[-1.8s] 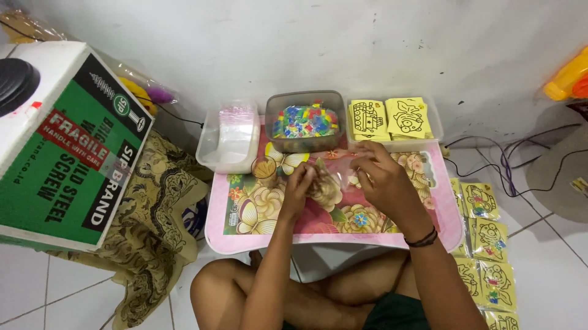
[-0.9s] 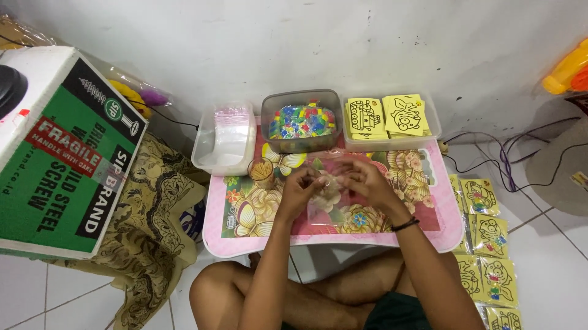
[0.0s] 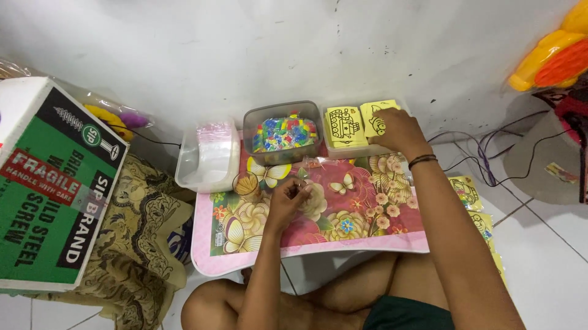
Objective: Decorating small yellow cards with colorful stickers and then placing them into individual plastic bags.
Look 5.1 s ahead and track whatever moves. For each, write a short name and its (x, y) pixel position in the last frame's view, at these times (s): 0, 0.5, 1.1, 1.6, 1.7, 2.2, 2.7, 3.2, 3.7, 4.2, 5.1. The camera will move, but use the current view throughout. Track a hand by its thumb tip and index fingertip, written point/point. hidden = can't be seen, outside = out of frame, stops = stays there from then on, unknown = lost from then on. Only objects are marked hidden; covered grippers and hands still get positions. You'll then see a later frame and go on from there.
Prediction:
clear plastic bag: (318, 186) (318, 187) (310, 193) (308, 204) (308, 206) (311, 204) (320, 181) (321, 177) (313, 180) (318, 183) (320, 184)
yellow card with fish drawing: (377, 117) (377, 119) (332, 146) (335, 168) (332, 174) (338, 184) (334, 178) (327, 174) (305, 181) (309, 184) (312, 185)
left hand: (311, 188)/(308, 190) (310, 185)/(310, 189) (310, 186)/(311, 192) (308, 187)/(312, 192) (309, 190)/(313, 191) (291, 181)/(311, 184) (299, 187)/(295, 165) (309, 190)/(309, 183) (307, 191)/(305, 187) (311, 195)/(306, 193) (304, 189)/(308, 192)
right hand: (371, 139)/(375, 116) (388, 123)/(380, 119) (358, 137)/(356, 135) (354, 152)/(351, 149) (347, 159)/(344, 156) (352, 179)/(347, 174) (365, 192)/(344, 179) (344, 173)/(352, 160) (335, 180)/(333, 174) (332, 186)/(337, 178) (336, 182)/(338, 184)

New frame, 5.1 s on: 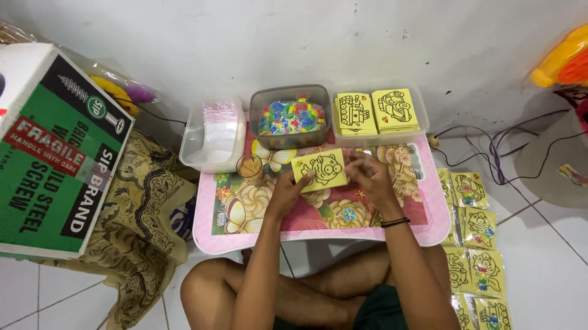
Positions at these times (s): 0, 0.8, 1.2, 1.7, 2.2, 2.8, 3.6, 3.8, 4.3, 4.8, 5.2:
clear plastic bag: (327, 170) (321, 167) (318, 169) (317, 167) (319, 168) (324, 169) (324, 174) (325, 175) (328, 185) (327, 184) (321, 175)
yellow card with fish drawing: (320, 171) (314, 168) (314, 170) (310, 167) (310, 168) (315, 171) (317, 174) (319, 175) (322, 186) (320, 184) (313, 176)
small colorful sticker packet: hidden hidden hidden (293, 106) (379, 145) (356, 163) (338, 164) (328, 164) (317, 175) (313, 175) (304, 167)
left hand: (310, 174)/(314, 177) (305, 172)/(308, 173) (307, 171)/(308, 181) (304, 170)/(308, 178) (300, 170)/(304, 175) (302, 170)/(306, 175) (304, 172)/(310, 175) (306, 174)/(312, 179) (310, 180)/(310, 191) (304, 177)/(309, 187) (299, 170)/(303, 161)
right hand: (344, 169)/(346, 171) (318, 115)/(310, 113) (300, 114)/(291, 105) (294, 110)/(294, 107) (385, 151)/(385, 144) (366, 168)/(362, 159) (350, 168)/(353, 163) (344, 169)/(356, 153) (324, 179)/(332, 176) (325, 176)/(330, 179) (346, 151)/(350, 158)

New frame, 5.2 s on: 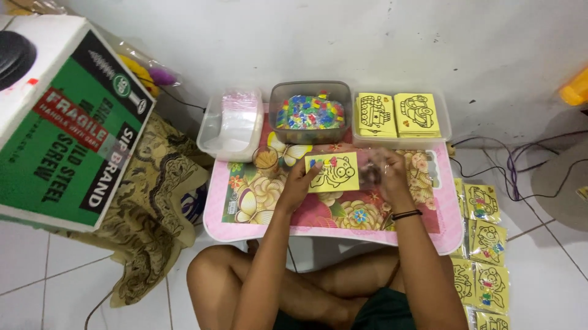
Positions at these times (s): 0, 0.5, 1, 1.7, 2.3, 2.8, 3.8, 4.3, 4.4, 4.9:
yellow card with fish drawing: (332, 172) (327, 171) (343, 169) (342, 169) (330, 169) stops
small colorful sticker packet: (323, 163) (321, 161) (338, 161) (335, 161) (322, 161) (320, 162) (318, 163) stops
wooden toothpick: hidden hidden hidden hidden (410, 153) (359, 164) hidden hidden hidden hidden
left hand: (318, 166)/(322, 157) (316, 165)/(318, 156) (309, 167)/(311, 157) (314, 170)/(317, 157) (316, 164)/(320, 157) (312, 163)/(318, 159) (326, 174)/(318, 160) stops
right hand: (369, 150)/(372, 157) (326, 141)/(324, 138) (277, 177)/(272, 173) (271, 170)/(272, 169) (417, 146)/(423, 145) (354, 172)/(355, 158) (351, 165)/(354, 173) (380, 163)/(346, 167) (366, 170)/(346, 169) (355, 176)/(352, 175)

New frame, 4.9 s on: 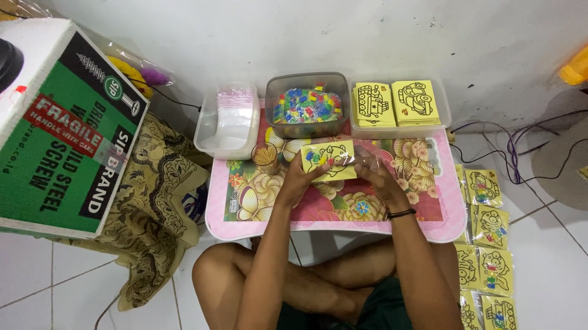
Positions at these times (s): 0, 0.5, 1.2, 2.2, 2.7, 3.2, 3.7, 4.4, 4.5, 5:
clear plastic bag: (334, 160) (335, 163) (342, 161) (341, 171) (344, 172) (339, 170) (363, 157) (523, 204) (516, 207) (497, 195)
yellow card with fish drawing: (329, 160) (329, 163) (341, 165) (341, 175) (344, 173) (339, 170) (363, 157) (523, 204) (516, 207) (497, 195)
small colorful sticker packet: (319, 159) (322, 159) (339, 176) (343, 186) (347, 182) (342, 181) (369, 169) (521, 219) (512, 222) (498, 206)
left hand: (328, 166)/(320, 152) (328, 168)/(321, 154) (324, 159)/(322, 145) (323, 162)/(323, 146) (322, 157)/(324, 151) (322, 157)/(318, 143) (317, 155)/(318, 142) (319, 155)/(322, 146) (319, 155)/(322, 147) (316, 159)/(320, 156)
right hand: (355, 166)/(351, 166) (346, 171)/(337, 151) (361, 152)/(387, 121) (352, 158)/(354, 150) (354, 152)/(359, 153) (349, 161)/(353, 150) (372, 157)/(375, 141) (528, 209)/(549, 200) (521, 210)/(540, 205) (506, 198)/(515, 192)

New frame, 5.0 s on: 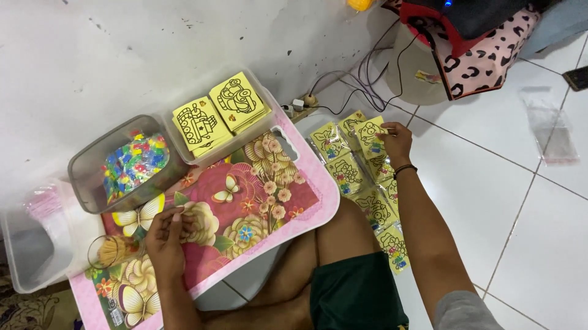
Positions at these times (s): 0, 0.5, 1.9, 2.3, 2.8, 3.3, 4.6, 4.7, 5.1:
clear plastic bag: (371, 137) (378, 156) hidden hidden hidden hidden (356, 182) stops
yellow card with fish drawing: (371, 137) (378, 156) hidden hidden hidden hidden (356, 182) stops
small colorful sticker packet: (377, 146) hidden hidden hidden hidden hidden (357, 192) stops
clear plastic bag: hidden hidden hidden hidden hidden (30, 238) (190, 239) (193, 237) (197, 221)
left hand: (177, 217)/(181, 210) (176, 218)/(179, 211) (179, 218)/(183, 211) (172, 224)/(172, 217) (158, 225)/(159, 220) (176, 212)/(177, 209) (182, 225)/(188, 229) (183, 227)/(190, 230) (183, 220)/(192, 229)
right hand: (378, 136)/(381, 127) (389, 155)/(394, 140) (302, 158)/(301, 136) (107, 251)/(69, 244) (62, 269)/(59, 256) (58, 260)/(55, 261) (197, 208)/(197, 204) (194, 214)/(194, 217) (205, 199)/(205, 192)

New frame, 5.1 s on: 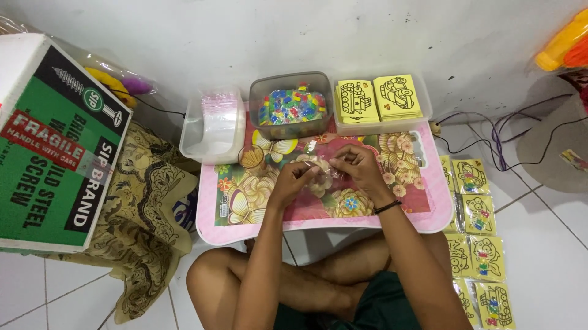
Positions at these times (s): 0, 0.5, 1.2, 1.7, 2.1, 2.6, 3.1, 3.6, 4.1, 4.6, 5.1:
clear plastic bag: (321, 174) (317, 172) (332, 170) (330, 166) (328, 168) (322, 178) (321, 184) (317, 184) (325, 159) stops
yellow card with tank drawing: (356, 100) (356, 100) (356, 100) (352, 99) (362, 84) (347, 145) (347, 156) (334, 171) (349, 159) (338, 156) (320, 158)
left hand: (318, 167)/(318, 178) (319, 170)/(316, 175) (321, 169)/(317, 175) (321, 168)/(318, 172) (319, 168)/(317, 173) (319, 169)/(317, 177) (320, 171)/(321, 178) (314, 167)/(316, 175) (286, 159)/(310, 152) (313, 162)/(314, 161) (315, 163)/(315, 158)
right hand: (332, 161)/(333, 156) (328, 171)/(331, 155) (366, 135)/(364, 132) (360, 118)/(356, 97) (386, 82)/(380, 75) (373, 132)/(369, 129) (368, 137)/(361, 136) (343, 166)/(335, 147) (374, 171)/(364, 167) (364, 160)/(373, 139) (349, 158)/(346, 153)

